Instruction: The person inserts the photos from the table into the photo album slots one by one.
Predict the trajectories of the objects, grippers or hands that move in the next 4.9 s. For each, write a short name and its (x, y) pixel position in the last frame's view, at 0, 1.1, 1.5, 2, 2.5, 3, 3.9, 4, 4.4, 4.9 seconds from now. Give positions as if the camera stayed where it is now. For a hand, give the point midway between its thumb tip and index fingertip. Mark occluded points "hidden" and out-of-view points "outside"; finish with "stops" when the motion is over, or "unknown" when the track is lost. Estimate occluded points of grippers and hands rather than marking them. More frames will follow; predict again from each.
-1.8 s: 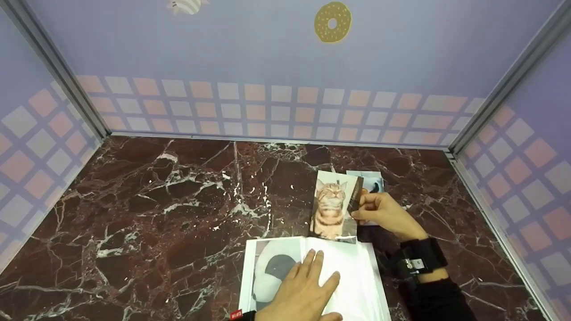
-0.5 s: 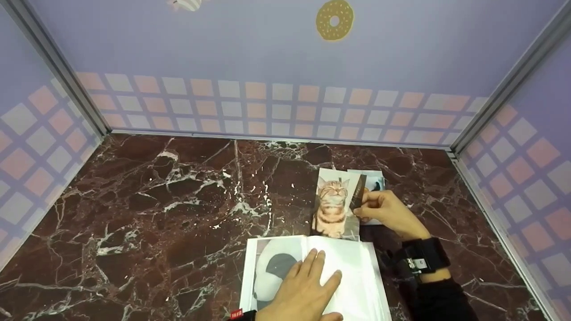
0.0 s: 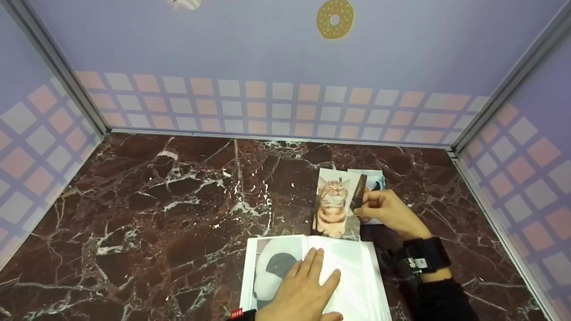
ginger tabby cat photo: (337, 204) (334, 208) (333, 212) (331, 218) (330, 222) (330, 224) (333, 236) (333, 236) (333, 238) (334, 243)
left hand: (338, 289) (338, 289) (338, 289) (339, 288) (338, 289) (337, 288) (339, 289) (341, 293) (345, 309) (344, 310)
right hand: (354, 210) (349, 211) (347, 214) (347, 220) (341, 196) (339, 198) (337, 204) (337, 204) (337, 205) (336, 209)

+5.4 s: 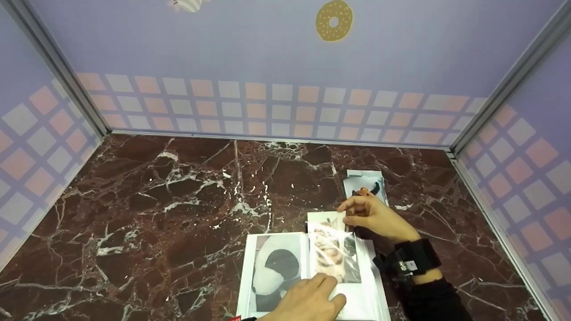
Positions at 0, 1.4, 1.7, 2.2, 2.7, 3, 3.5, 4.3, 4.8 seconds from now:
ginger tabby cat photo: (334, 247) (334, 259) (334, 261) (335, 267) (335, 272) (335, 272) (336, 272) stops
left hand: (341, 308) (338, 302) (337, 301) (339, 306) (339, 306) (341, 308) (337, 302) (351, 288) (348, 288)
right hand: (337, 213) (336, 222) (337, 223) (337, 224) (337, 229) (337, 231) (338, 228) (350, 203) (353, 200)

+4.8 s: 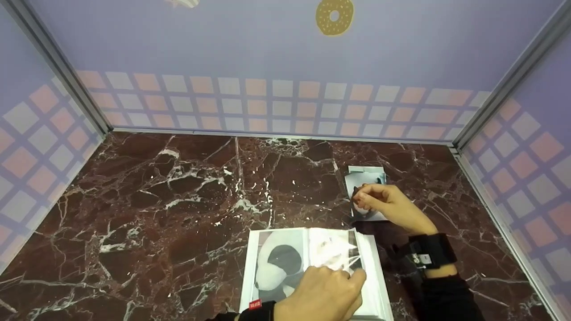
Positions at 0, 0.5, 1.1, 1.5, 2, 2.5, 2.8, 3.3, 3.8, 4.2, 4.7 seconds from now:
ginger tabby cat photo: (335, 264) (325, 256) hidden hidden hidden hidden hidden hidden hidden hidden hidden
left hand: (349, 284) (318, 279) (264, 292) (251, 301) (242, 310) (242, 314) (246, 298) (308, 296) (316, 297) (320, 297) (325, 299)
right hand: (354, 196) (355, 196) (353, 197) (353, 198) (353, 197) (354, 198) (354, 198) (362, 190) (372, 193) (375, 195) (378, 194)

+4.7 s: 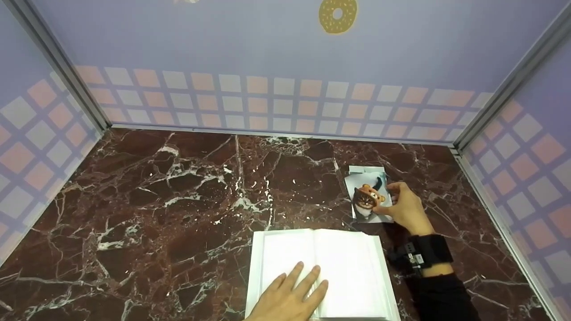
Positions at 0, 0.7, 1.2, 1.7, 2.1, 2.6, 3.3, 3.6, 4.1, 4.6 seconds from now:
photo of a cat with an orange bear hat: (368, 196) (370, 192) (371, 190) (372, 191) (371, 191) (372, 192) (374, 185) (371, 180) (366, 176) (360, 173)
right hand: (378, 194) (382, 192) (382, 188) (385, 187) (388, 188) (389, 187) (390, 182) (388, 178) (383, 175) (375, 177)

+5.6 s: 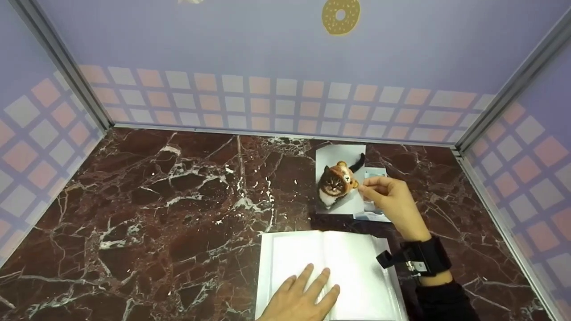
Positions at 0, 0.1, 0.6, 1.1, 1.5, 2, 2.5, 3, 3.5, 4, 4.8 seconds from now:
photo of a cat with an orange bear hat: (340, 179) (338, 180) (327, 185) (318, 190) (309, 196) (307, 197) stops
left hand: (337, 303) (338, 304) (339, 300) (319, 275) stops
right hand: (356, 183) (354, 184) (344, 189) (334, 197) (325, 202) (321, 206) (321, 207) (319, 208) stops

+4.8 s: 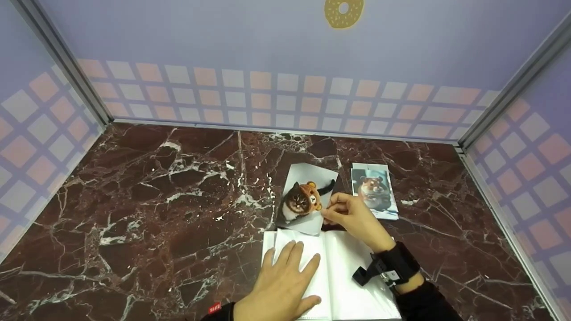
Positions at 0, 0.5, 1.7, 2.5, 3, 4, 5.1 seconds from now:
photo of a cat with an orange bear hat: (307, 198) (308, 201) (306, 205) (305, 206) (306, 207) (304, 211) (301, 218)

